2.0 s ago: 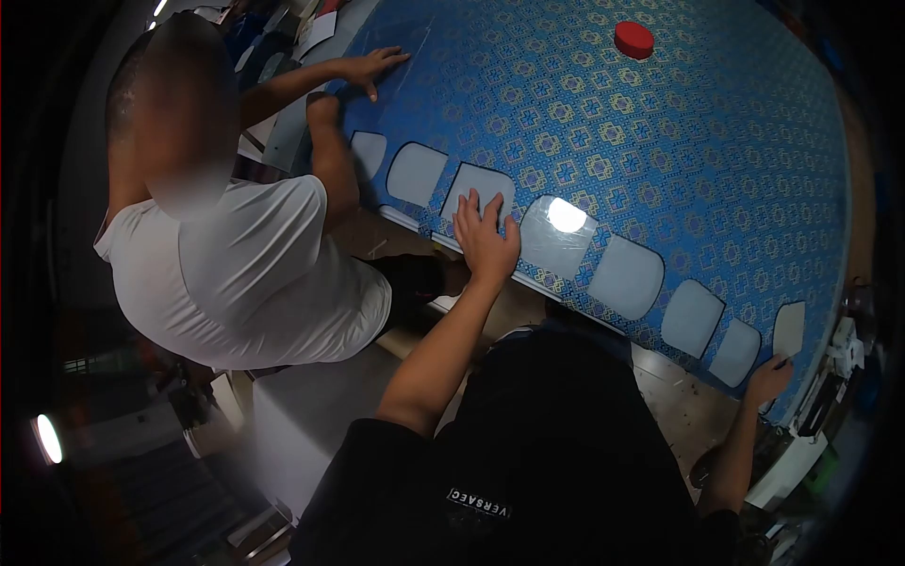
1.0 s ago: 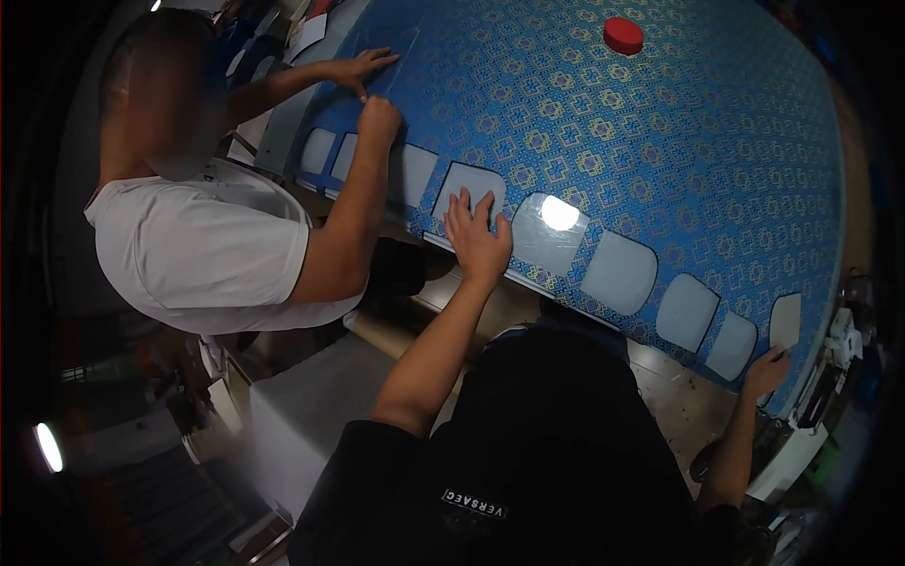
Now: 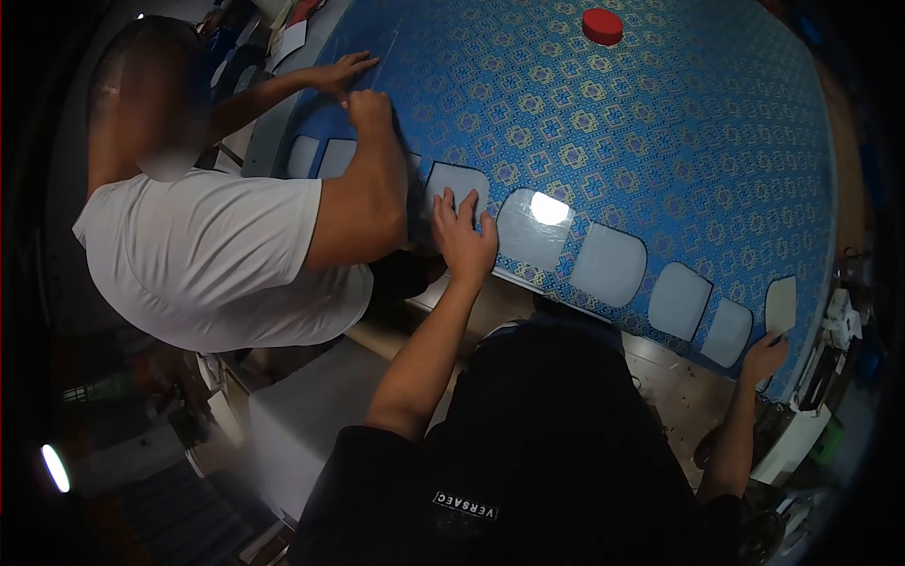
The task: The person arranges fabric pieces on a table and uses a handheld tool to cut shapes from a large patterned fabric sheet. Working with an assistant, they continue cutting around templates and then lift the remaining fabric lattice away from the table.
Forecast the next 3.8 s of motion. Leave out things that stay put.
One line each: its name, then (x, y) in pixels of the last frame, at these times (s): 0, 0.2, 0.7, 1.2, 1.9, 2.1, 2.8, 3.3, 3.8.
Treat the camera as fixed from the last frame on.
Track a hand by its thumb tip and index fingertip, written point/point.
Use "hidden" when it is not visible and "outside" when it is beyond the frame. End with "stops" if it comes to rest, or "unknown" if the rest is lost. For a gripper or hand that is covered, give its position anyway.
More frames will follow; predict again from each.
left hand: (484, 216)/(473, 194) (485, 214)/(473, 194) (485, 215)/(473, 193) (484, 215)/(474, 193) (485, 213)/(475, 192) (487, 213)/(475, 193) (482, 209)/(471, 193) (578, 271)/(549, 250) (640, 325)/(618, 297)

